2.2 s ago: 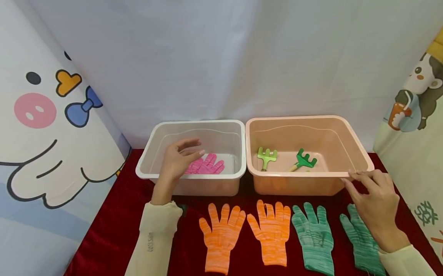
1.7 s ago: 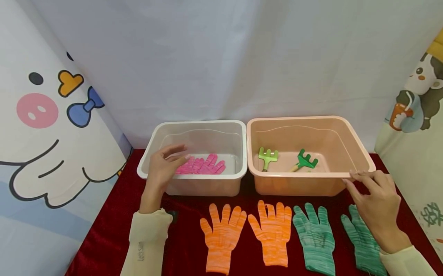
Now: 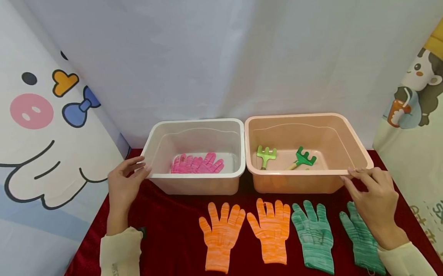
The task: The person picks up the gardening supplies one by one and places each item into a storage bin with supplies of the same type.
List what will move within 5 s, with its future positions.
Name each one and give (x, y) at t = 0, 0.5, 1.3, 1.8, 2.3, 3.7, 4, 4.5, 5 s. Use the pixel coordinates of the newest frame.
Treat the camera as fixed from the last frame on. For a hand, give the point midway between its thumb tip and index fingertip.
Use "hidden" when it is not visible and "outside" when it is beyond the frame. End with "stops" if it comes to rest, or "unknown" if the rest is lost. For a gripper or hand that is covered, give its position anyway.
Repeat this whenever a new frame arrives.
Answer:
left hand: (149, 162) (159, 173) (165, 175) stops
right hand: (336, 171) (335, 171) (336, 171) (336, 171) (337, 172) (366, 194) (371, 200) (375, 207) (371, 212)

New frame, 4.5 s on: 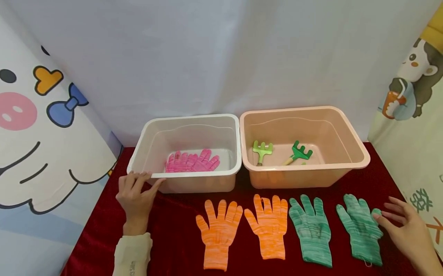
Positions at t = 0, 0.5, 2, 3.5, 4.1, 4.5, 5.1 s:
green knit gardening glove: (361, 228) (361, 228) (361, 228) (355, 216) (340, 213) (329, 211) (314, 207)
right hand: (371, 200) (368, 205) (363, 217) (353, 203) (338, 197) (328, 195) (314, 190)

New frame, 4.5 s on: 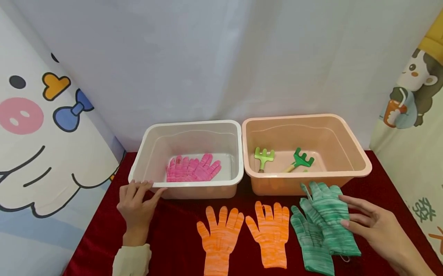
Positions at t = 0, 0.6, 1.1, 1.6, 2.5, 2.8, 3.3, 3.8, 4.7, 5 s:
green knit gardening glove: (331, 218) (316, 213) (306, 212) (291, 203) (267, 186) (257, 182) (243, 173) (230, 161) (214, 148) (211, 146)
right hand: (330, 202) (315, 197) (307, 195) (293, 188) (270, 173) (260, 170) (246, 161) (234, 151) (217, 139) (214, 137)

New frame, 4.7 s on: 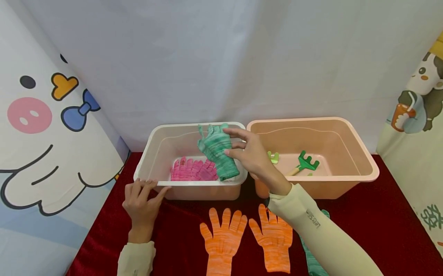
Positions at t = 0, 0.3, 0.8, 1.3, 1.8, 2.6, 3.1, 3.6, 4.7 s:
green knit gardening glove: (218, 150) (216, 147) (214, 147) (211, 145) (214, 169) stops
right hand: (221, 141) (218, 139) (216, 137) (214, 135) (219, 134) (241, 136) (260, 144) (280, 154) (317, 183)

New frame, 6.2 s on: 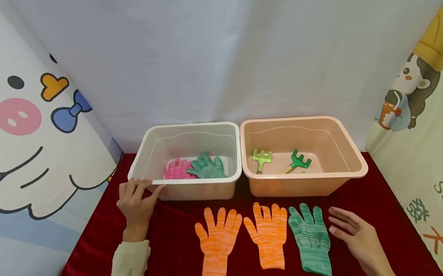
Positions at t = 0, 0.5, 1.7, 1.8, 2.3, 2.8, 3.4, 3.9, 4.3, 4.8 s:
green knit gardening glove: (311, 238) (311, 238) (307, 239) (307, 239) (311, 230) (308, 224) (296, 213) (282, 202) (273, 196) (260, 184)
right hand: (321, 211) (318, 220) (310, 224) (310, 223) (310, 217) (308, 212) (297, 202) (286, 193) (277, 189) (264, 179)

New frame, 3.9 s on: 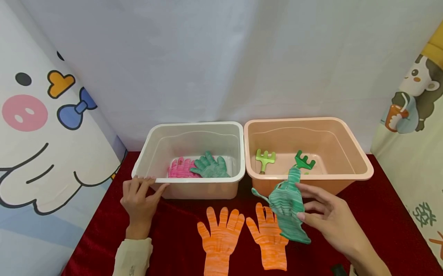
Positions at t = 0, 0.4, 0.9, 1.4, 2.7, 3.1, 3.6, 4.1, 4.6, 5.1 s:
green knit gardening glove: (287, 204) (278, 198) (264, 185) (254, 173) (229, 145) (222, 142) (217, 141) (213, 162) stops
right hand: (289, 194) (281, 190) (268, 180) (257, 168) (233, 140) (226, 137) (220, 135) (224, 136) (234, 143) (250, 158)

